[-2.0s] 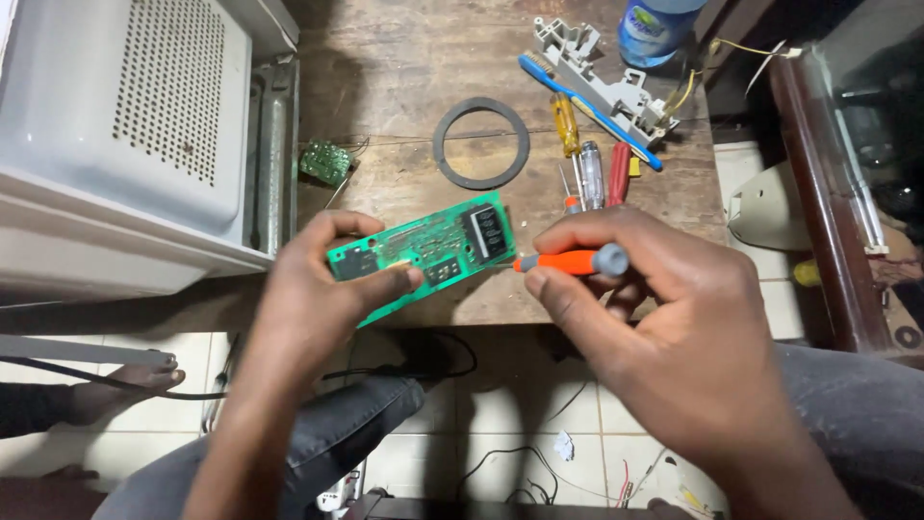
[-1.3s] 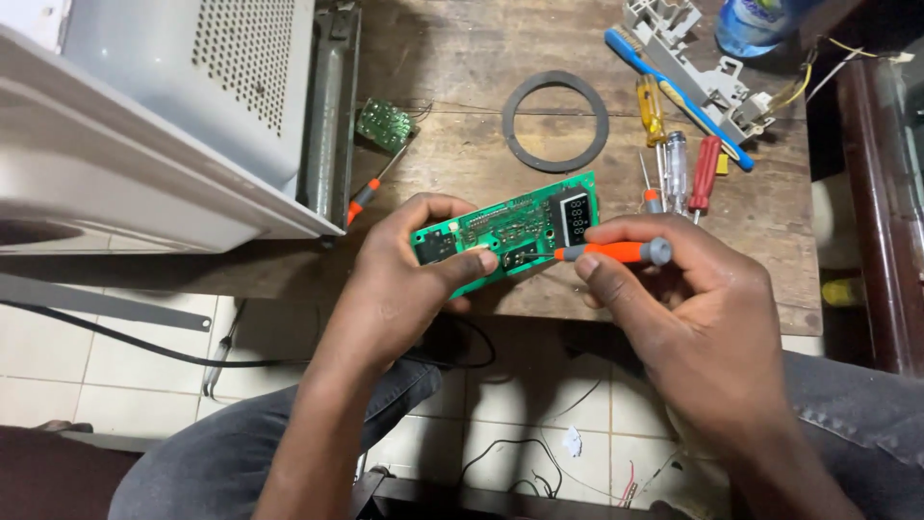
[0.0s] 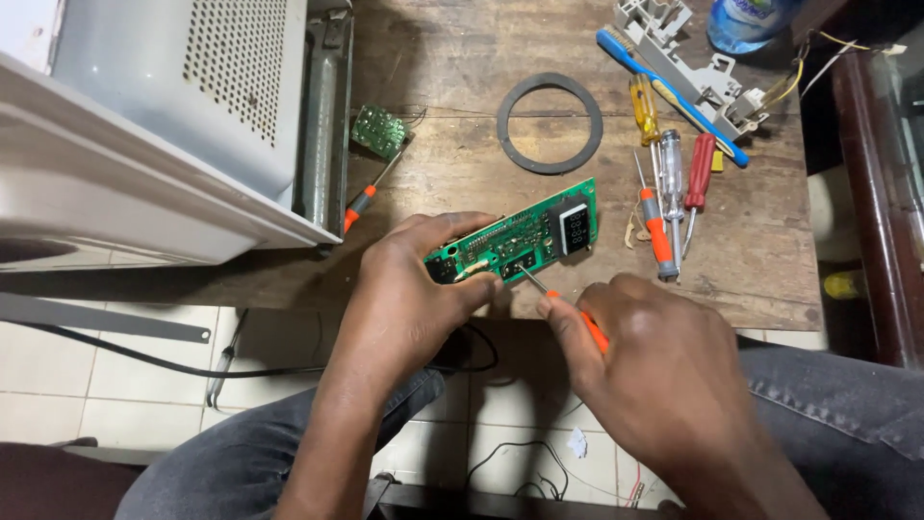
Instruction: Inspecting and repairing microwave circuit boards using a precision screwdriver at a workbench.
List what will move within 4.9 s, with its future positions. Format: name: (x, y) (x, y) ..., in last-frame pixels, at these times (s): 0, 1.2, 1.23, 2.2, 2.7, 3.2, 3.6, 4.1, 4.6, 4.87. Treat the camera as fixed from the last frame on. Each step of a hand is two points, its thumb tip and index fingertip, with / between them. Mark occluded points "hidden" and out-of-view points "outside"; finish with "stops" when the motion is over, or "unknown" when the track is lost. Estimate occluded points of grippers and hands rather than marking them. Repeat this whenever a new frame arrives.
green circuit board with digital display: (514, 241) (514, 235) (514, 234) (510, 223) (525, 232) (522, 224) (521, 210) stops
left hand: (489, 284)/(493, 223) (495, 289)/(471, 254) (498, 288)/(472, 254) (504, 273)/(450, 242) (508, 297)/(503, 213) (502, 286)/(493, 233) (516, 270)/(488, 226) (515, 268)/(488, 226) (518, 268)/(489, 228) (515, 274)/(491, 235)
right hand: (553, 307)/(596, 342) (536, 303)/(543, 306) (536, 304)/(542, 305) (541, 298)/(543, 287) (538, 307)/(531, 293) (538, 304)/(534, 292) (545, 296)/(545, 280) (545, 298)/(545, 283) (546, 299)/(543, 285) (542, 308)/(537, 286)

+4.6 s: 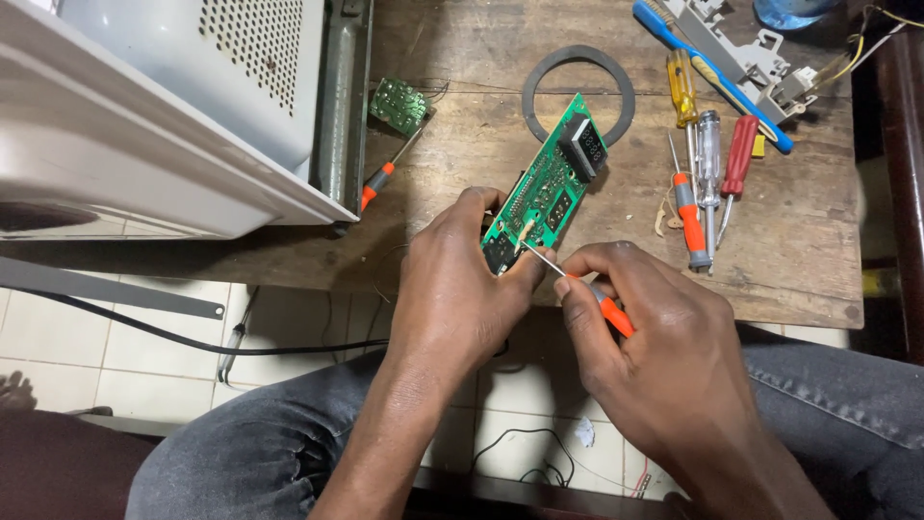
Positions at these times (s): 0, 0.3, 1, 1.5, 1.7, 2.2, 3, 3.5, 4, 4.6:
orange and grey precision screwdriver: (588, 292) (584, 295) (587, 297) (590, 305) (588, 304) (591, 306) (590, 311) (594, 311) (596, 316) (579, 299)
left hand: (541, 253)/(511, 210) (537, 258)/(513, 217) (539, 260)/(510, 236) (559, 264)/(513, 234) (556, 265)/(513, 240) (562, 257)/(517, 239) (559, 259)/(518, 241) (569, 251)/(517, 240) (582, 243)/(523, 238) (573, 246)/(523, 224)
right hand: (571, 286)/(568, 271) (566, 295)/(561, 271) (572, 288)/(551, 261) (574, 297)/(555, 272) (576, 297)/(558, 268) (576, 300)/(561, 267) (577, 304)/(560, 272) (580, 298)/(561, 275) (586, 299)/(560, 273) (589, 296)/(564, 281)

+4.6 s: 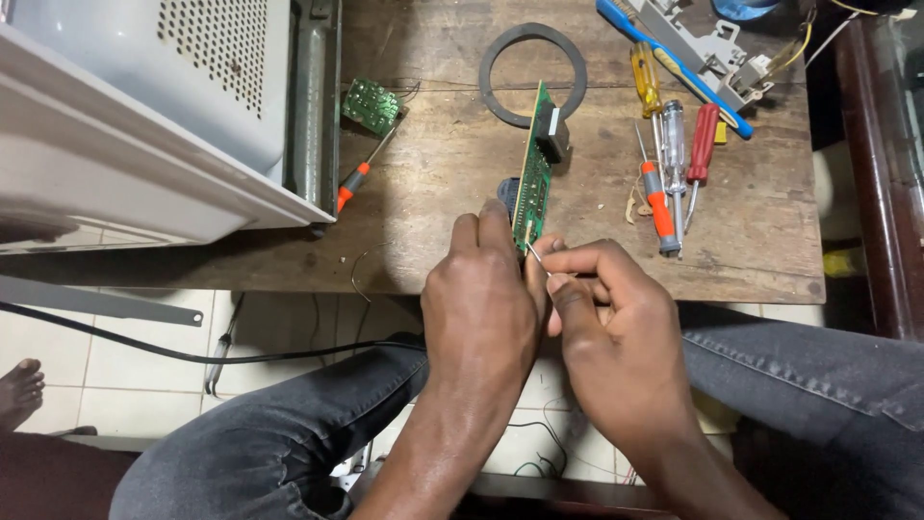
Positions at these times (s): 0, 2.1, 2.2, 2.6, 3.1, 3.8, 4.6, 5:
green circuit board with digital display: (533, 181) (519, 191) (519, 191) (522, 183) (498, 193) (497, 194) (491, 197) (490, 199)
orange and grey precision screwdriver: (557, 286) (555, 268) (556, 269) (563, 272) (569, 300) (539, 271) (556, 302) (550, 303)
right hand: (567, 282)/(542, 270) (570, 278)/(548, 257) (570, 278)/(548, 258) (574, 279)/(548, 253) (552, 284)/(538, 262) (547, 286)/(537, 263) (539, 267)/(528, 267) (537, 272)/(526, 271)

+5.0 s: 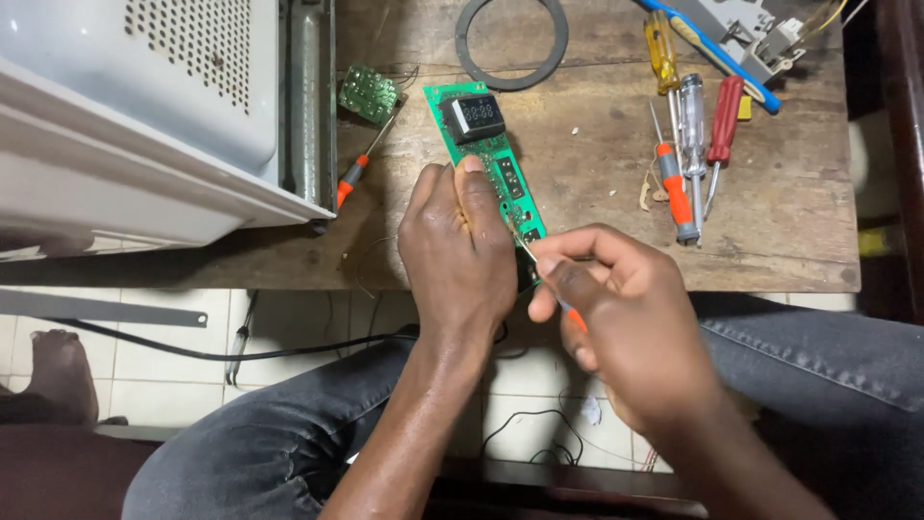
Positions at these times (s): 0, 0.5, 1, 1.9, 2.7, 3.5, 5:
orange and grey precision screwdriver: (559, 293) (568, 269) (589, 291) (569, 264) (552, 244) (582, 283) (589, 275)
left hand: (465, 167)/(484, 206) (479, 168)/(492, 210) stops
right hand: (544, 261)/(532, 260) (578, 269)/(554, 259) (578, 282)/(555, 260) (584, 265)/(550, 252) (578, 268)/(555, 245) (563, 247)/(548, 244) (572, 252)/(542, 232)

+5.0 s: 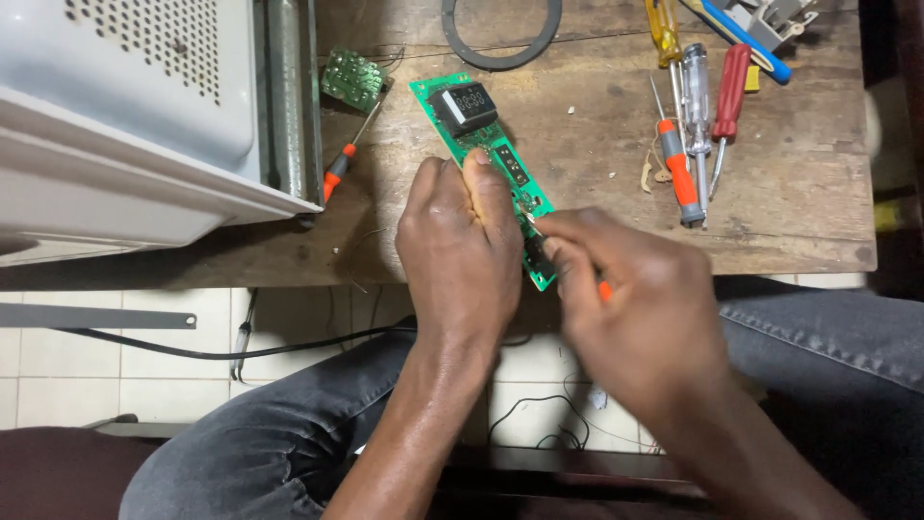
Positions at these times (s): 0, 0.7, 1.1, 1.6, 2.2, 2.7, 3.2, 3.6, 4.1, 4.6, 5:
orange and grey precision screwdriver: (585, 272) (579, 272) (571, 270) (565, 277) (572, 270) (572, 243) (586, 226) (583, 226) (562, 222) (551, 200) (546, 206)
left hand: (473, 163)/(477, 199) (473, 162)/(478, 201) (471, 161)/(476, 200) (471, 159)/(479, 205) (472, 160)/(479, 199) (476, 158)/(480, 194) (479, 158)/(486, 197) (482, 156)/(486, 196) (481, 157)/(485, 196) (492, 156)/(489, 201) (499, 150)/(490, 202)
right hand: (567, 247)/(535, 227) (555, 234)/(539, 230) (552, 234)/(531, 226) (556, 241)/(537, 230) (548, 255)/(536, 237) (549, 229)/(542, 222) (543, 215)/(536, 219) (561, 209)/(542, 217) (549, 213)/(548, 223) (546, 216)/(568, 234) (542, 211)/(552, 215)

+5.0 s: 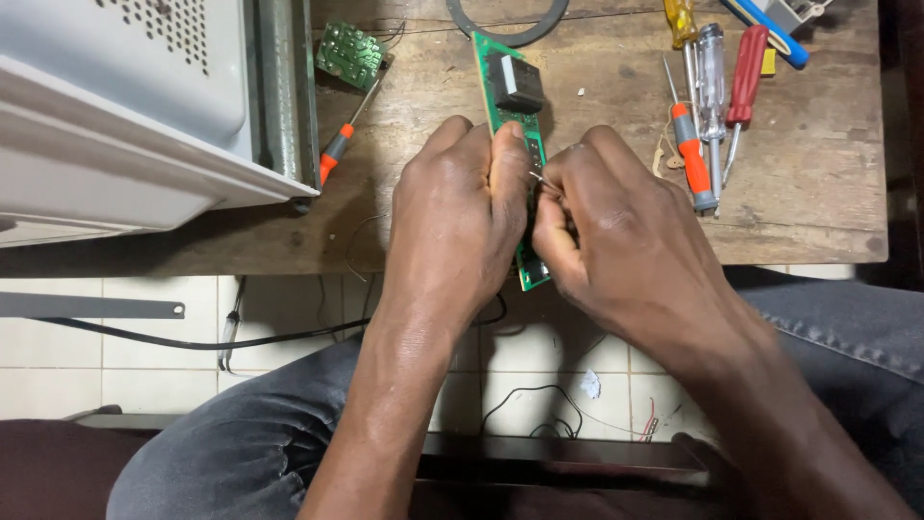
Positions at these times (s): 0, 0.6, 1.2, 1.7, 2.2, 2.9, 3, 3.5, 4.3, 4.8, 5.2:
green circuit board with digital display: (520, 159) (520, 158) (529, 163) (529, 163) (517, 159) (503, 141) (505, 142) (515, 149) (504, 154) (499, 159) (496, 157)
orange and grey precision screwdriver: (556, 191) (566, 186) (615, 193) (566, 196) (611, 180) (574, 233) (590, 228) (589, 228) (582, 245) (531, 225) (528, 229)
left hand: (509, 130)/(496, 186) (511, 132)/(498, 188) (516, 134)/(496, 195) (516, 136)/(502, 187) (502, 124)/(486, 181) (473, 102)/(493, 137) (475, 104)/(495, 139) (491, 111)/(500, 150) (491, 110)/(500, 138) (470, 106)/(473, 178) (467, 107)/(476, 166)
right hand: (551, 196)/(562, 200) (550, 188)/(564, 193) (568, 188)/(548, 181) (554, 200)/(570, 221) (577, 178)/(571, 156) (569, 239)/(540, 219) (575, 234)/(559, 219) (576, 234)/(556, 211) (556, 236)/(554, 235) (551, 246)/(556, 277) (546, 250)/(529, 241)

